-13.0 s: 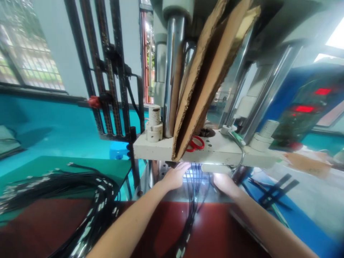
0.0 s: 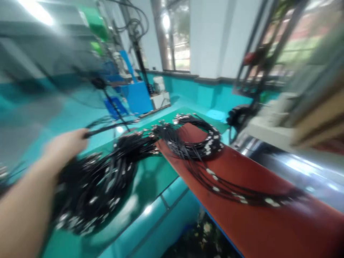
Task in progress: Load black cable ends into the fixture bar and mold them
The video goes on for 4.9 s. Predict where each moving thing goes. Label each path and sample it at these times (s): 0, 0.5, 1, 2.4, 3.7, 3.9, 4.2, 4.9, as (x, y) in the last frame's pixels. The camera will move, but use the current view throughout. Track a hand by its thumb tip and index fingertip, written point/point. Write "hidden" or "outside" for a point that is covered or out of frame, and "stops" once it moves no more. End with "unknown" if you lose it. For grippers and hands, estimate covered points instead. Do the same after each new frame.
bunch of black cables with metal plugs: hidden hidden (266, 250) (260, 197) (264, 200) (267, 203) (271, 204) (270, 205)

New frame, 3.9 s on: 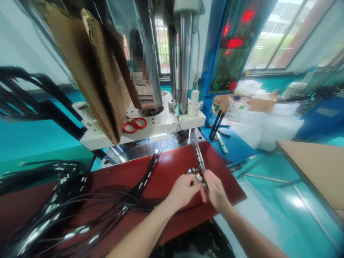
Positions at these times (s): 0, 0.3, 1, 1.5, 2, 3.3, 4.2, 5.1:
bunch of black cables with metal plugs: (121, 199) (121, 199) (118, 202) (119, 201) (123, 201) (121, 199) (120, 199) (114, 200)
left hand: (200, 184)/(201, 192) (200, 181)/(198, 188) (200, 178)/(196, 183) (196, 174)/(195, 180) (199, 184)/(199, 186) (197, 177)/(195, 180) (197, 171)/(192, 175) (191, 166)/(184, 167)
right hand: (205, 172)/(204, 183) (203, 172)/(201, 183) (205, 173)/(199, 172) (205, 173)/(199, 172) (203, 174)/(198, 167) stops

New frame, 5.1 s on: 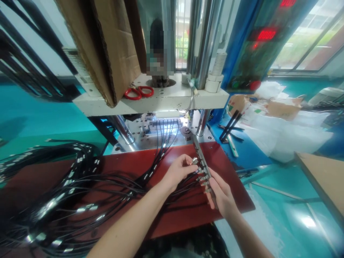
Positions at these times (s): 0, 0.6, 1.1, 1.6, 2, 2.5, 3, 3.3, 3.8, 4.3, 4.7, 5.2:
bunch of black cables with metal plugs: (121, 186) (123, 185) (121, 186) (119, 186) (119, 187) (117, 186) (114, 189) (113, 188) (113, 188) (118, 189) (119, 188) (122, 190)
long metal fixture bar: (204, 167) (203, 168) (203, 169) (203, 168) (208, 173) (202, 174) (202, 174) (200, 175) (200, 174) (201, 175) (207, 174) (217, 175)
left hand: (199, 166)/(191, 165) (197, 164)/(194, 170) (196, 164)/(192, 169) (195, 161)/(192, 166) (193, 175)/(192, 174) (191, 168)/(187, 168) (190, 169)/(188, 171) (188, 168)/(187, 170) (190, 163)/(187, 172) (190, 167)/(188, 171) (196, 164)/(192, 170) (197, 168)/(194, 170)
right hand: (210, 177)/(205, 168) (209, 178)/(204, 168) (208, 177)/(203, 168) (208, 178)/(204, 168) (215, 187)/(211, 173) (210, 182)/(204, 173) (210, 182)/(204, 173) (206, 183)/(201, 172) (206, 184)/(202, 172) (207, 184)/(202, 172) (215, 185)/(210, 173) (224, 190)/(219, 178)

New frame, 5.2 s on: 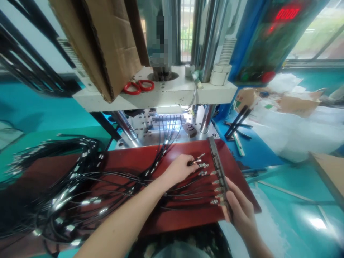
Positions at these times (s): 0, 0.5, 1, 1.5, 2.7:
long metal fixture bar: (220, 176) (215, 176) (216, 176) (213, 177) (216, 171)
left hand: (200, 166)/(196, 168) (201, 162)/(198, 166) (204, 163)/(200, 170) (204, 162)/(202, 168) (201, 152)/(199, 157)
right hand: (228, 191)/(223, 178) (224, 188)/(217, 176) (225, 188)/(217, 176) (220, 188)/(213, 175) (221, 173)/(214, 163)

